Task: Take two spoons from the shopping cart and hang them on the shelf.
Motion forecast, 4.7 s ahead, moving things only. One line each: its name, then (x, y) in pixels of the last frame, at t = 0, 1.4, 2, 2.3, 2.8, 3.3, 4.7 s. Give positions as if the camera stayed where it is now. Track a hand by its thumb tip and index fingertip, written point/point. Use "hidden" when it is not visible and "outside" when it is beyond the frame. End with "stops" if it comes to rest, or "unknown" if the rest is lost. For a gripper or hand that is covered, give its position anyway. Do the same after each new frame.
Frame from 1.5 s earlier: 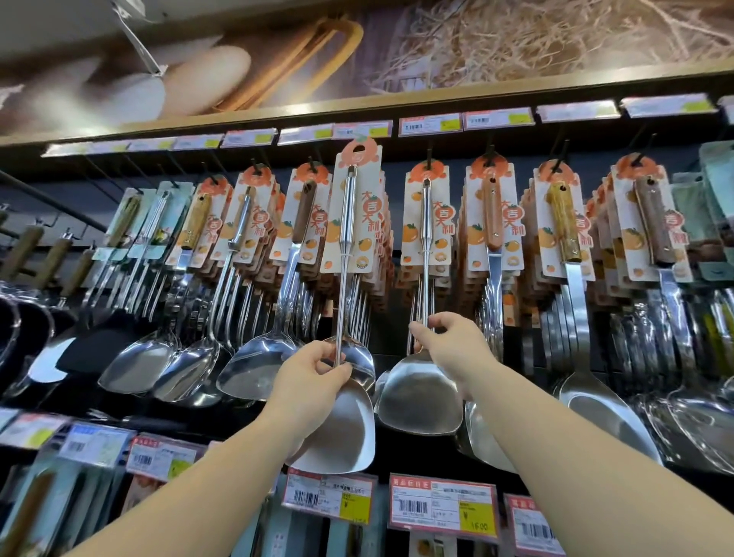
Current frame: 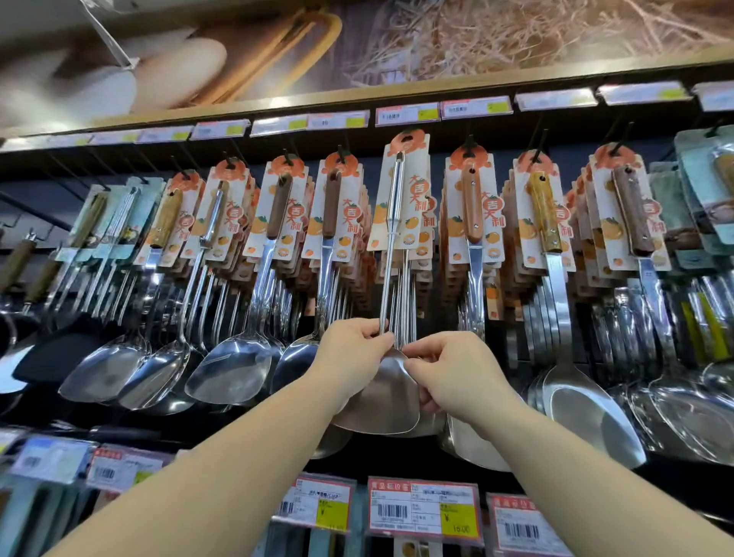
all-steel spatula with orange card: (389, 281) (395, 279) (405, 269) (405, 269) hidden hidden hidden
left hand: (388, 335)/(386, 357) (385, 364)/(364, 332) (387, 377)/(370, 353) (553, 505)/(521, 461) unknown
right hand: (410, 359)/(395, 354) (430, 359)/(419, 351) (434, 376)/(445, 369) (615, 505)/(613, 503) unknown

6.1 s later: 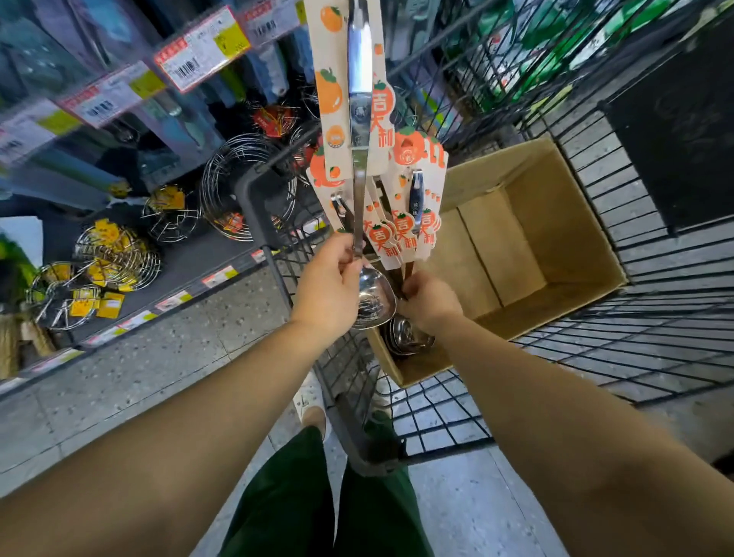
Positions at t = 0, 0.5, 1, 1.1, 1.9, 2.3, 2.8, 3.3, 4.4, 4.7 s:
steel ladle with orange card: (359, 149) (336, 151) (352, 136) (354, 98) hidden hidden hidden hidden hidden hidden
steel ladle with orange card: (390, 235) (397, 240) (474, 218) (498, 188) hidden hidden hidden hidden hidden hidden
left hand: (359, 258)/(368, 247) (347, 245)/(351, 228) (356, 251)/(361, 238) (356, 240)/(360, 224) unknown
right hand: (394, 302)/(402, 293) (409, 294)/(407, 282) (439, 270)/(433, 264) (448, 255)/(441, 245) unknown

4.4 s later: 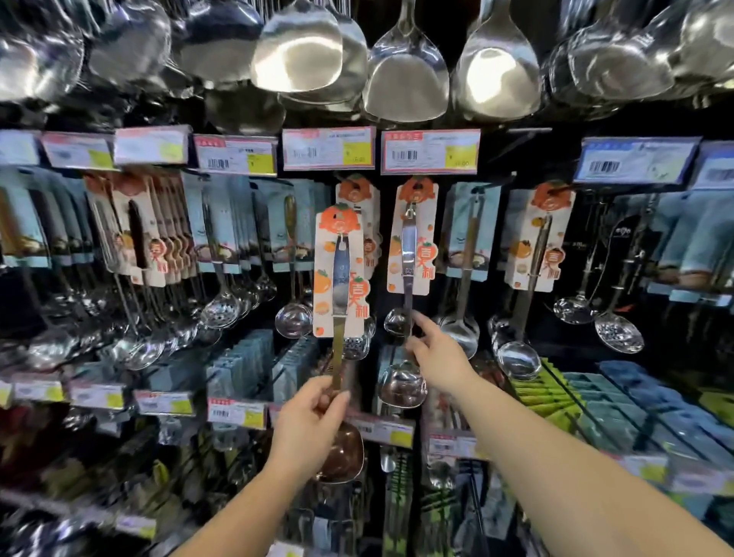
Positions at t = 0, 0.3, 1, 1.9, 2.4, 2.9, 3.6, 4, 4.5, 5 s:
steel ladle with orange card: (339, 339) (387, 318) (410, 307) (417, 274) (417, 274) hidden hidden hidden hidden hidden
left hand: (346, 393)/(344, 381) (384, 384)/(389, 371) (411, 366)/(422, 363) (407, 382)/(400, 355) (655, 485)/(629, 460) unknown
right hand: (411, 336)/(412, 312) (399, 379)/(392, 367) (416, 396)/(402, 377) (440, 369)/(442, 355) (707, 494)/(694, 471) unknown

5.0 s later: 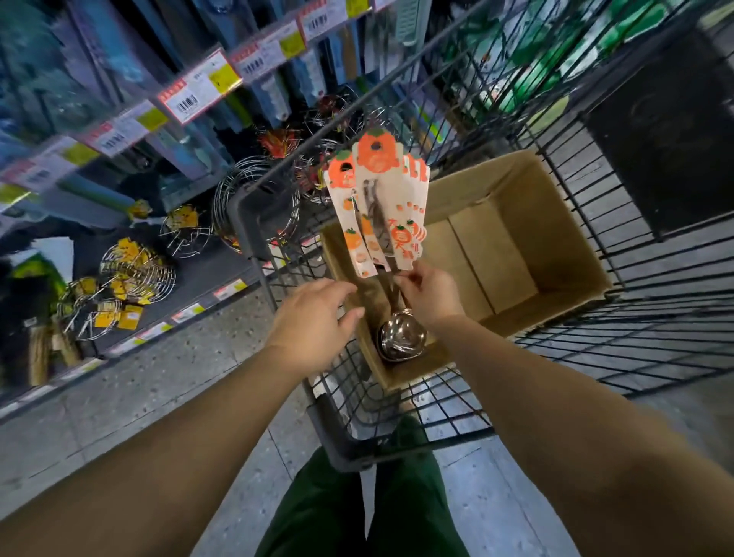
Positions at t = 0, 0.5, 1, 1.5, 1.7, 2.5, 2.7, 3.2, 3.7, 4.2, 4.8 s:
steel ladle with orange card: (382, 243) (368, 176) (309, 176) (308, 187) (322, 185) hidden hidden hidden hidden hidden hidden
steel ladle with orange card: hidden hidden (389, 254) (386, 251) (400, 230) hidden hidden hidden hidden hidden hidden
left hand: (362, 303)/(355, 280) (375, 275)/(372, 278) (329, 268)/(331, 276) (333, 278)/(334, 284) (344, 281)/(347, 291) unknown
right hand: (397, 277)/(397, 275) (368, 228)/(369, 227) (387, 304)/(387, 283) (393, 288)/(396, 292) (399, 274)/(399, 271) unknown

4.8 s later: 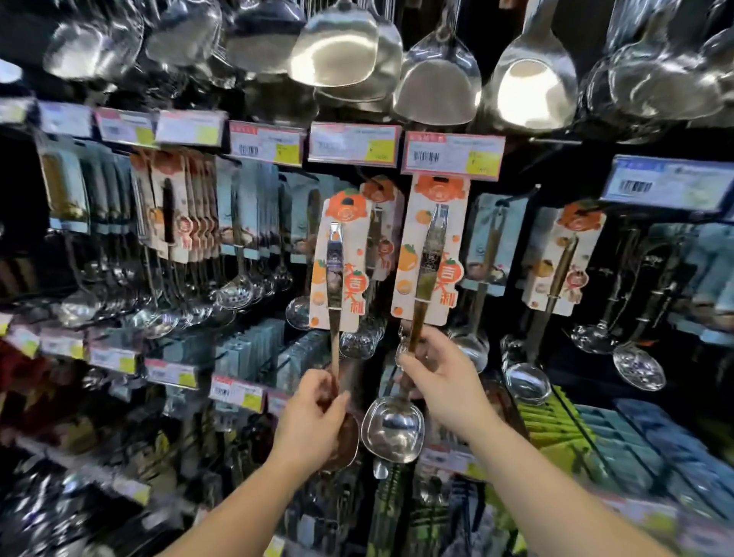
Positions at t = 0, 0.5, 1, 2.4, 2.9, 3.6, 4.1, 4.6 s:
steel ladle with orange card: (335, 322) (341, 314) (369, 305) (428, 284) (428, 281) hidden hidden hidden
steel ladle with orange card: (420, 310) (423, 305) (430, 282) hidden hidden hidden hidden hidden
left hand: (346, 391)/(336, 391) (337, 375)/(337, 385) (365, 363)/(365, 372) (414, 337)/(414, 348) (434, 363)/(406, 358) outside unknown
right hand: (401, 352)/(396, 327) (405, 342)/(403, 314) (418, 338)/(426, 326) (423, 370)/(432, 345) (556, 442)/(558, 416) unknown

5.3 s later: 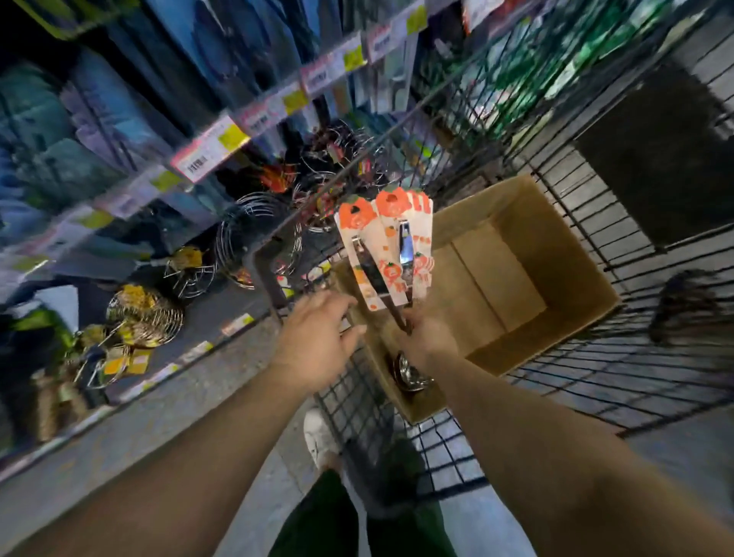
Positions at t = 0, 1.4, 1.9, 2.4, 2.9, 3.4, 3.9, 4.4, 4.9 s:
steel ladle with orange card: (378, 281) (334, 229) (341, 212) outside hidden hidden hidden hidden hidden
steel ladle with orange card: (407, 276) (408, 282) (433, 238) (36, 235) hidden hidden hidden hidden hidden
left hand: (362, 322)/(354, 296) (356, 308)/(351, 316) (365, 308)/(357, 319) outside unknown
right hand: (390, 325)/(392, 314) (408, 323)/(412, 324) (434, 295)/(425, 280) (25, 409)/outside unknown

